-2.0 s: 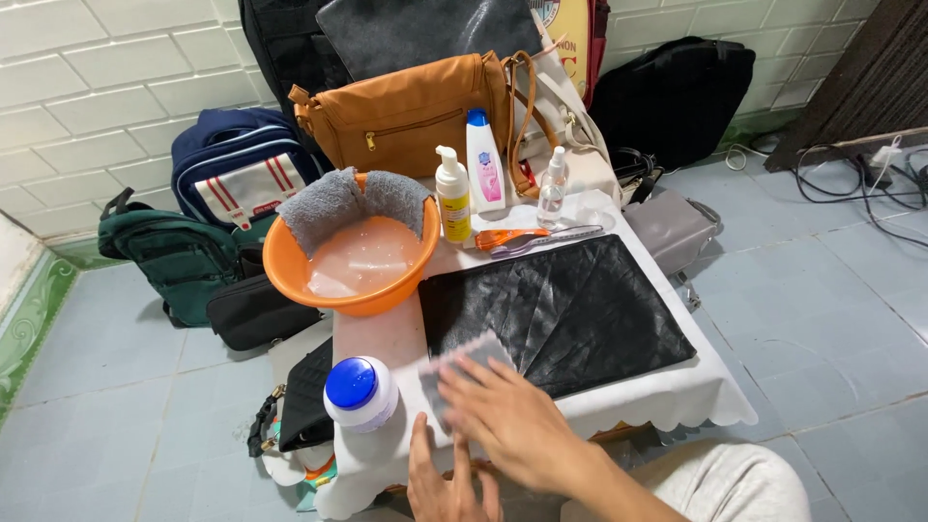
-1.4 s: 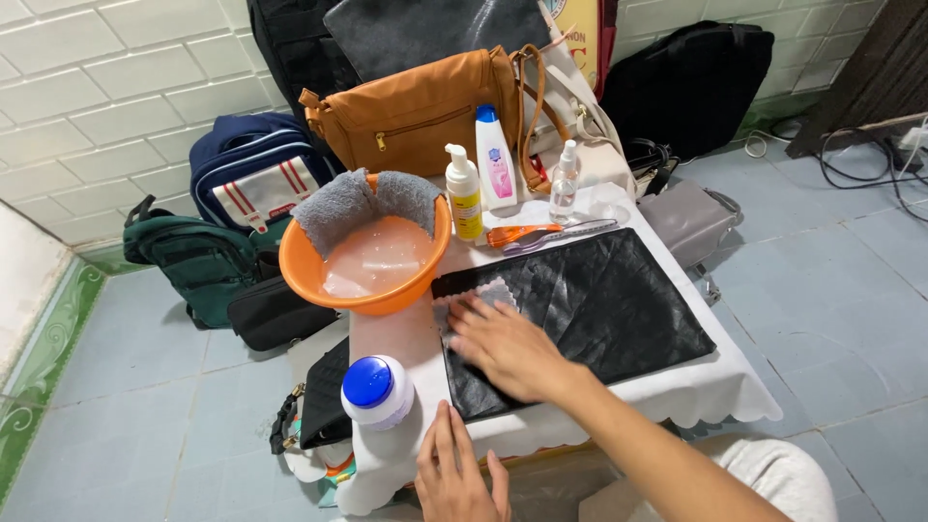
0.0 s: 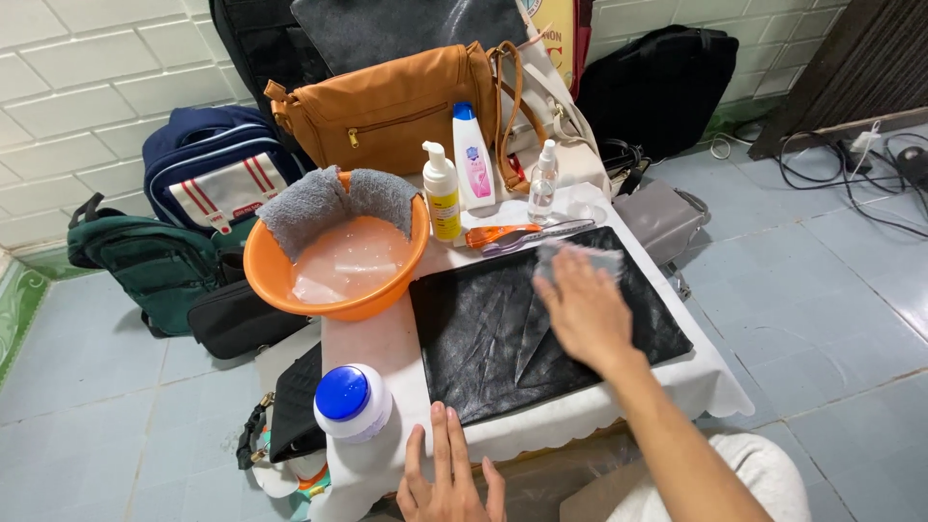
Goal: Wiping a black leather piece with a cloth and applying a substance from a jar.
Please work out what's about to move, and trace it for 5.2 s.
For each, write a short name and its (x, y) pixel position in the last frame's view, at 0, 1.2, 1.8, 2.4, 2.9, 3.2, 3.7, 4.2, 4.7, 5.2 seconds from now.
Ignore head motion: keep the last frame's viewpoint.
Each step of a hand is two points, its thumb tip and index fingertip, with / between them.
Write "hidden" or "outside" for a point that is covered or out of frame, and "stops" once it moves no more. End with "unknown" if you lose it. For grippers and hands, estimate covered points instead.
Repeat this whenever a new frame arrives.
small gray cloth with pink scalloped edge: (579, 271) (523, 282) (583, 324) (565, 315) (610, 260) (584, 313) (608, 295) (624, 274) (645, 311) (634, 263)
right hand: (538, 278)/(557, 249) (496, 300)/(496, 270) (558, 349)/(552, 310) (525, 360)/(534, 307) (567, 278)/(587, 248) (556, 346)/(557, 303) (571, 329)/(579, 283) (594, 299)/(603, 260) (618, 350)/(617, 300) (601, 296)/(616, 255)

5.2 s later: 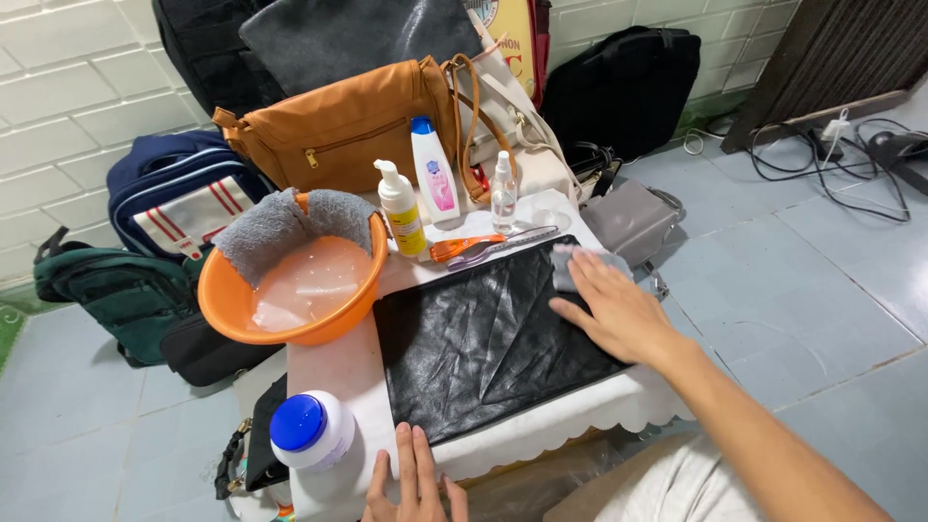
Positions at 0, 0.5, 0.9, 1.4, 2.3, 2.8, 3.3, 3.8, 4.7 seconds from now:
small gray cloth with pink scalloped edge: (592, 271) (490, 376) (493, 401) (531, 369) (601, 298) (497, 369) (557, 273) (500, 314) (574, 269)
right hand: (561, 306)/(575, 263) (456, 456)/(462, 378) (495, 448)/(474, 416) (544, 364)/(525, 336) (618, 286)/(609, 258) (487, 430)/(462, 386) (516, 292)/(539, 262) (479, 350)/(477, 314) (520, 280)/(559, 252)

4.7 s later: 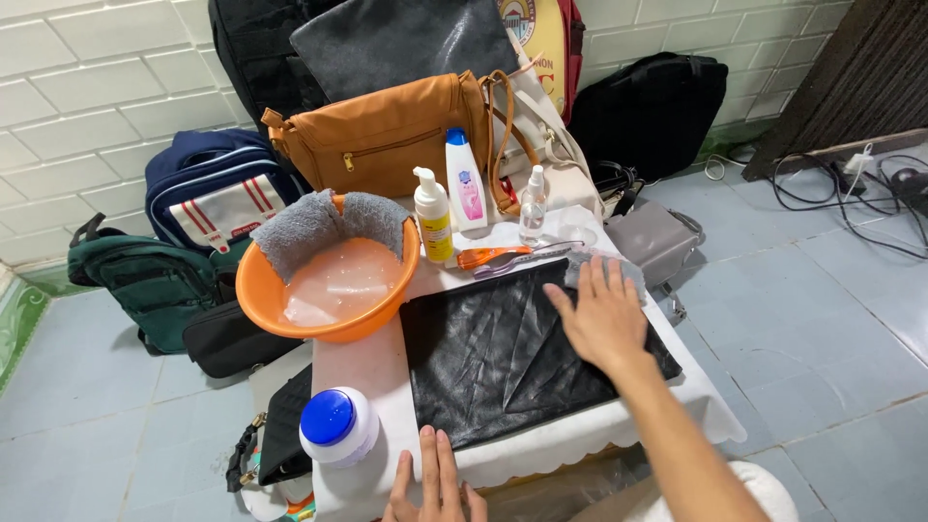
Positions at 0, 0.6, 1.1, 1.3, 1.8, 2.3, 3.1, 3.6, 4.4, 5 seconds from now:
small gray cloth with pink scalloped edge: (605, 280) (543, 287) (437, 373) (493, 300) (508, 345) (464, 420) (428, 403) (430, 344) (592, 376) (665, 356)
right hand: (551, 287)/(589, 262) (499, 306)/(534, 281) (396, 429)/(415, 375) (456, 328)/(479, 290) (488, 385)/(486, 344) (449, 500)/(439, 439) (412, 460)/(404, 416) (397, 398)/(409, 355) (539, 417)/(563, 367) (641, 387)/(652, 343)

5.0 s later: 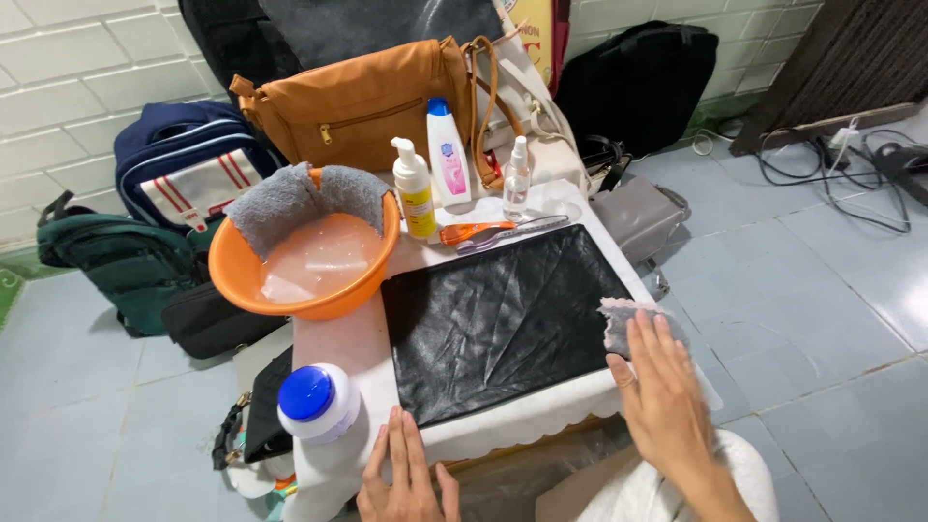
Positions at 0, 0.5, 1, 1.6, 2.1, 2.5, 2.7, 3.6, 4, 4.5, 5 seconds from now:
small gray cloth with pink scalloped edge: (642, 331) (635, 336) (634, 338) (594, 247) (611, 290) (579, 274) (571, 330) (579, 350) (568, 257) (527, 351) (540, 289)
left hand: (438, 476)/(410, 418) (440, 472)/(412, 422) (612, 462)/(592, 387) (610, 432)/(598, 377) (614, 439)/(603, 381) (611, 438)/(601, 382) (610, 435)/(604, 390) (606, 440)/(599, 388) (560, 437)/(564, 388) (504, 447)/(505, 403) (497, 449)/(501, 401)
right hand: (617, 361)/(630, 318) (605, 360)/(621, 316) (606, 378)/(622, 333) (563, 273)/(582, 237) (581, 334)/(600, 283) (553, 316)/(560, 271) (567, 372)/(546, 333) (601, 377)/(559, 367) (555, 272)/(552, 255) (533, 381)/(511, 347) (504, 323)/(519, 282)

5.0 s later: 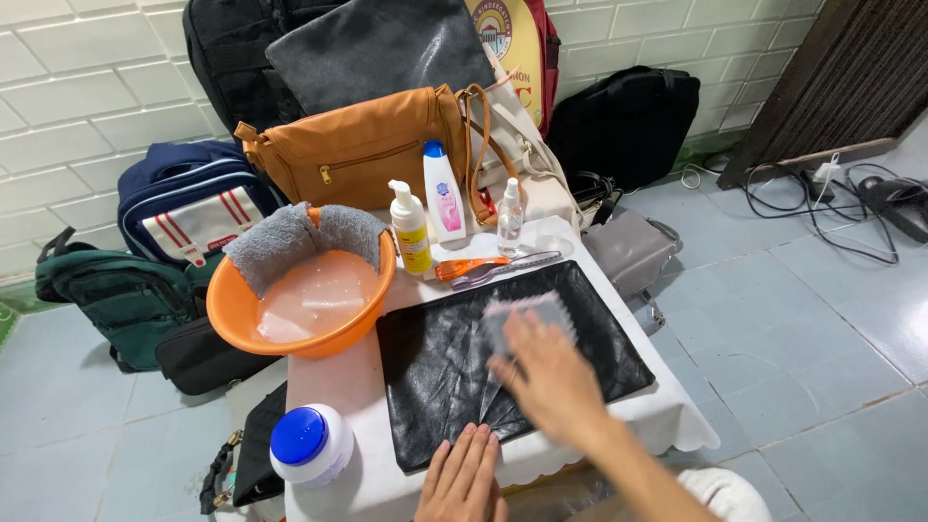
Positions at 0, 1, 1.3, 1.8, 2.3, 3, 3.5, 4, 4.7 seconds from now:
small gray cloth with pink scalloped edge: (529, 326) (451, 420) (516, 305) (425, 395) (423, 349) (475, 342) (583, 321) (498, 422) (515, 381)
left hand: (491, 491)/(494, 441) (427, 497)/(412, 455) stops
right hand: (494, 361)/(509, 319) (422, 503)/(429, 428) (489, 331)/(498, 297) (406, 446)/(404, 395) (388, 397)/(402, 353) (436, 389)/(450, 336) (558, 344)/(568, 311) (477, 479)/(483, 421) (491, 447)/(496, 382)

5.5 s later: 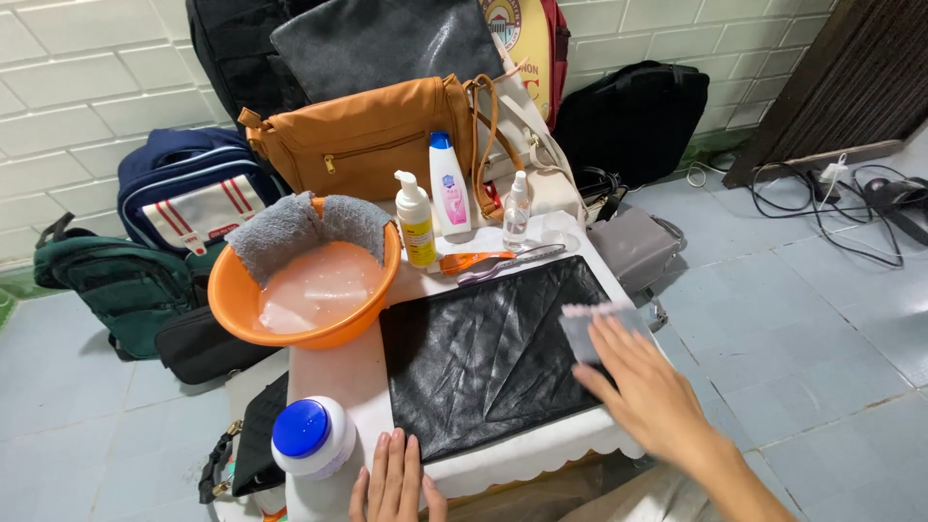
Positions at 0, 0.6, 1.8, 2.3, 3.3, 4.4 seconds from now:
small gray cloth with pink scalloped edge: (605, 334) (580, 283) (628, 360) (483, 432) (538, 344) (438, 375)
right hand: (582, 369)/(589, 323) (555, 312)/(569, 278) (613, 403)/(619, 350) (446, 516)/(462, 439) (513, 375)/(520, 339) (402, 436)/(413, 371)

